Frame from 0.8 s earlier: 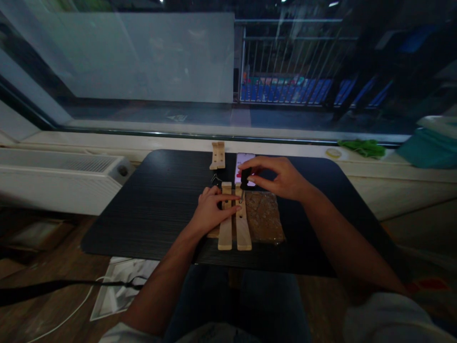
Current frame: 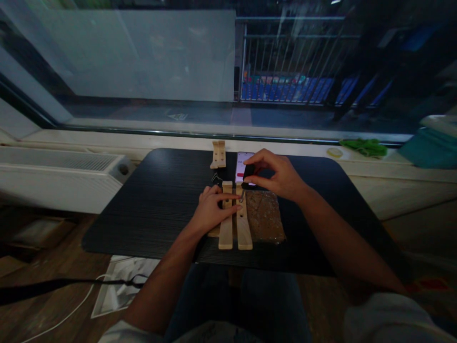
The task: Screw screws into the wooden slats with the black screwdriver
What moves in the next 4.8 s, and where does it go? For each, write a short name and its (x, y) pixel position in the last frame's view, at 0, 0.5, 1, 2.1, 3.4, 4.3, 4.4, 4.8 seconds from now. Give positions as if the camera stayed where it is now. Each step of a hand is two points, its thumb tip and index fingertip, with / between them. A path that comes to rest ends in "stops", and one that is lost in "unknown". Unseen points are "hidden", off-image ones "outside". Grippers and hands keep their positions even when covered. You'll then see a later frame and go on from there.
right hand: (243, 182)/(243, 167) (242, 182)/(237, 170) (250, 177)/(237, 167) (245, 181)/(237, 170) (245, 182)/(242, 168) (251, 179)/(236, 169) (249, 178)/(237, 169) (246, 180)/(238, 168)

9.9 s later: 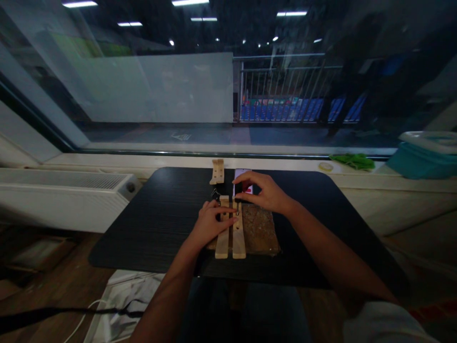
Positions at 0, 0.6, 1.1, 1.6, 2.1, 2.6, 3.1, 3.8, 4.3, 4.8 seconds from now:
right hand: (234, 197)/(230, 186) (238, 194)/(227, 185) (237, 196)/(233, 185) (236, 195)/(235, 185) (236, 194)/(226, 185) (240, 193)/(227, 185) (237, 194)/(230, 185) (235, 195)/(233, 184) (234, 194)/(228, 187) (243, 191)/(230, 183)

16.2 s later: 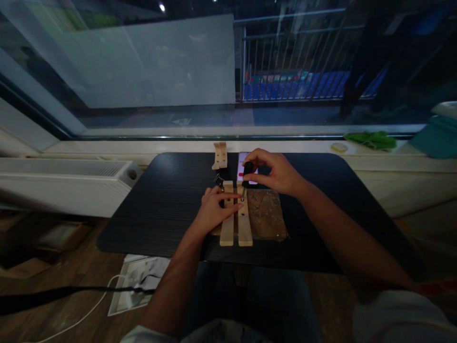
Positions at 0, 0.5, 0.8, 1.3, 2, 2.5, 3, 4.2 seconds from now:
right hand: (241, 180)/(244, 169) (242, 178)/(233, 169) (248, 176)/(231, 165) (242, 180)/(233, 168) (241, 180)/(232, 167) (246, 179)/(234, 169) (242, 181)/(238, 168) (248, 176)/(232, 166)

